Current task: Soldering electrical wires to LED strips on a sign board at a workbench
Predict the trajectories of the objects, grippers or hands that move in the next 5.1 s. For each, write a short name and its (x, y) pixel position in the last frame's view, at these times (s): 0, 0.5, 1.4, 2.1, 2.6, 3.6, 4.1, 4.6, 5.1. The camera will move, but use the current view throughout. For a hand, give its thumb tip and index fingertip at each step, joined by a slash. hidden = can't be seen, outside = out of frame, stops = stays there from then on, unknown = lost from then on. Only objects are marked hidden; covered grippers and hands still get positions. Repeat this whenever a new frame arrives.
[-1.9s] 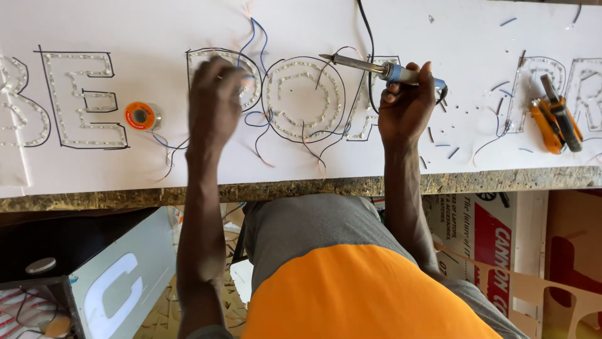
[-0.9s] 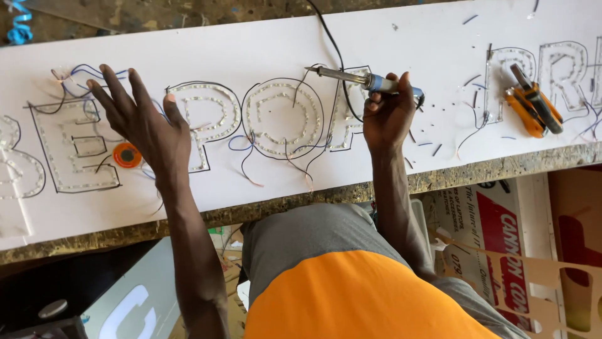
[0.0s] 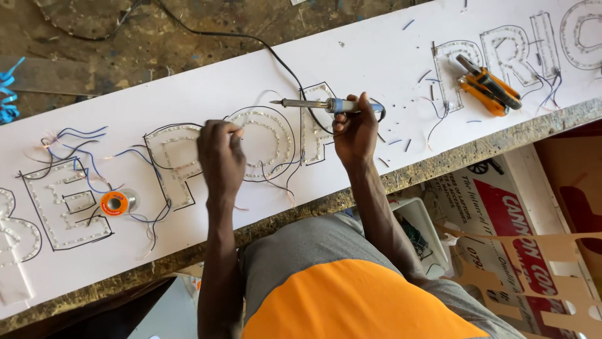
blue-handled soldering iron: (330, 105) (321, 113) (298, 113) outside outside (125, 90) (112, 174) (116, 160) (183, 118)
black smartphone: hidden hidden hidden outside outside (217, 49) (138, 98) (140, 106) (140, 106)
left hand: (240, 131)/(237, 131) (170, 166)/(143, 155) (310, 123)/(322, 114) outside outside (161, 73)/(150, 51) (141, 153)/(150, 159) (126, 144)/(168, 152) (197, 104)/(229, 104)
right hand: (365, 95)/(350, 98) (355, 100)/(341, 103) (335, 122)/(327, 108) (393, 34)/(373, 48) outside (282, 58)/(274, 43) (179, 73)/(175, 65) (189, 116)/(198, 129) (223, 149)/(229, 128)

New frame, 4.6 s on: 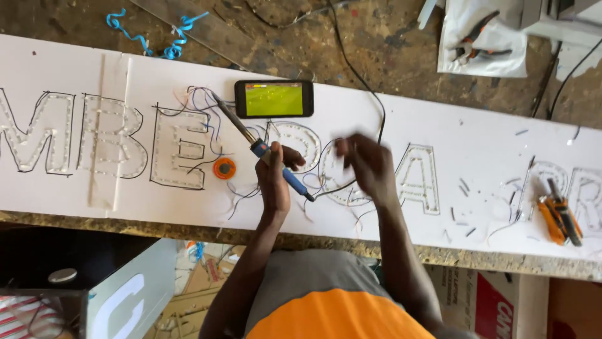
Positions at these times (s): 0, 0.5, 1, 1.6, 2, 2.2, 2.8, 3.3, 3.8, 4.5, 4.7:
blue-handled soldering iron: (259, 148) (327, 139) (353, 134) (300, 151) (279, 146) (291, 146) (315, 129) (168, 152) (159, 140) (183, 133) (188, 123)
orange solder wire spool: (224, 169) (224, 169) (224, 169) (176, 164) (107, 158) stops
left hand: (276, 140)/(298, 158) (354, 140)/(365, 144) (289, 186)/(279, 162) (183, 178)/(165, 158) (115, 163)/(86, 156) (117, 175)/(89, 152) (156, 183)/(163, 177) (149, 166)/(152, 163) (158, 170)/(158, 168) (161, 165)/(152, 163) (160, 169)/(160, 172)
right hand: (339, 143)/(334, 153) (344, 179)/(354, 162) (376, 166)/(372, 134) (314, 187)/(321, 153) (293, 181)/(298, 147) (304, 182)/(310, 148) (334, 163)/(332, 131) (167, 189)/(162, 186) (157, 172)/(156, 165) (170, 170)/(176, 157) (160, 165)/(185, 141)

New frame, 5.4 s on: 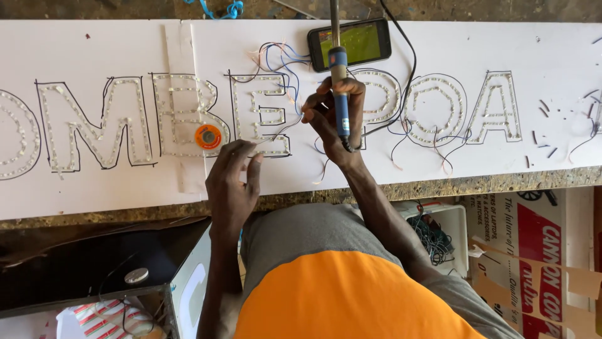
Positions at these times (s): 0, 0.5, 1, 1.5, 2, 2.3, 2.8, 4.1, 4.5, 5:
blue-handled soldering iron: (338, 58) (361, 78) (362, 75) (338, 97) (325, 91) (341, 97) (348, 102) (335, 106) (329, 111) (330, 112)
left hand: (260, 153)/(256, 146) (292, 131)/(290, 132) (237, 136)/(240, 138) (234, 157)/(229, 165) (231, 140)/(228, 153) (258, 149)/(252, 158) (293, 162)/(291, 163) (264, 151)/(262, 157) (256, 139)/(243, 126) (253, 137)/(243, 119)
right hand: (307, 111)/(336, 86) (328, 124)/(354, 106) (377, 109)/(373, 95) (389, 114)/(362, 79) (342, 113)/(342, 94) (365, 102)/(356, 94) (380, 105)/(362, 95) (371, 111)/(349, 98) (366, 114)/(343, 103) (366, 115)/(344, 104)

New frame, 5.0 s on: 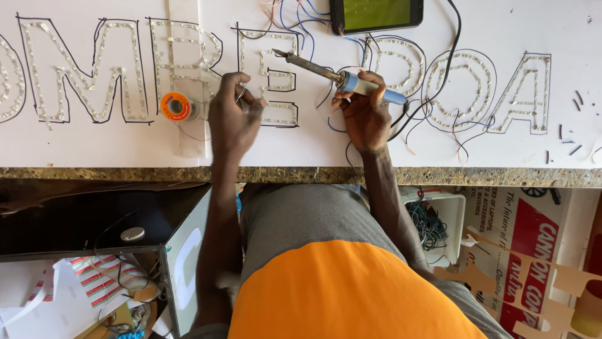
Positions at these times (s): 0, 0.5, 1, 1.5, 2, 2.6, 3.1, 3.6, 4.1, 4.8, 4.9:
blue-handled soldering iron: (346, 81) (344, 82) (346, 81) (349, 80) (359, 76) stops
left hand: (259, 101)/(249, 80) (256, 103)/(246, 82) (253, 100)/(244, 79) (257, 90)/(261, 74) (259, 95)/(259, 68) (261, 98)/(265, 78) (262, 99)/(261, 76) (257, 97)/(259, 68) (259, 104)/(261, 73) (253, 101)/(253, 76) (252, 102)/(254, 79)
right hand: (386, 88)/(362, 73) (383, 88)/(360, 74) (384, 87)/(361, 74) (387, 86)/(365, 73) (396, 84)/(374, 69) (395, 83)/(374, 68) (397, 83)/(376, 67) stops

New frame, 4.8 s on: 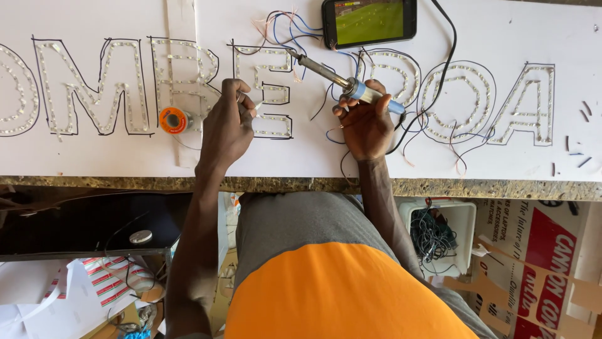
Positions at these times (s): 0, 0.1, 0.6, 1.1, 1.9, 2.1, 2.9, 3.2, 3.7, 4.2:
blue-handled soldering iron: (354, 89) (353, 88) (356, 89) (358, 90) (358, 88) (358, 89) (359, 89) (359, 88) (356, 84) (322, 88)
left hand: (247, 117)/(246, 93) (246, 117)/(247, 96) (250, 116)/(247, 101) (251, 115)/(241, 92) (246, 116)/(235, 82) (243, 120)/(236, 87) (249, 121)/(233, 92) stops
right hand: (391, 96)/(369, 82) (390, 96)/(368, 83) (391, 97)/(370, 83) (394, 97)/(373, 82) (393, 96)/(372, 82) (394, 97)/(373, 82) (394, 96)/(374, 80) (394, 97)/(374, 81) (385, 105)/(377, 82) (350, 107)/(339, 85)

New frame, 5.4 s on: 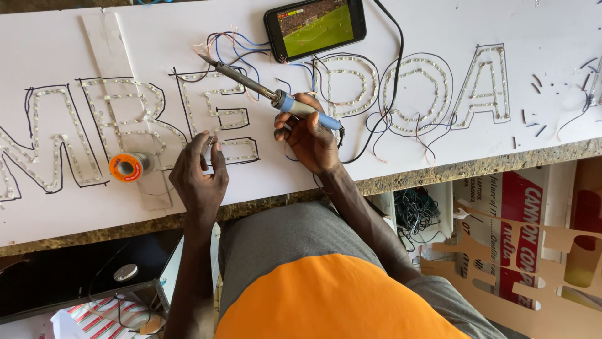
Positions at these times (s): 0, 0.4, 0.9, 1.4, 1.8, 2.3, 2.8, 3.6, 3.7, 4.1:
left hand: (216, 144)/(209, 134) (214, 142)/(210, 134) (215, 143)/(214, 137) (215, 143)/(212, 135) (204, 142)/(188, 122) (210, 133)/(193, 113) (212, 127)/(193, 108) (191, 133)/(171, 120) (178, 140)/(175, 128) (206, 160)/(206, 144)
right hand: (316, 115)/(299, 95) (316, 115)/(298, 95) (316, 115)/(298, 94) (316, 116)/(298, 95) (317, 114)/(299, 95) (319, 113)/(302, 93) (319, 113)/(302, 93) (318, 114)/(301, 94) (317, 114)/(301, 96) (306, 126)/(296, 106)

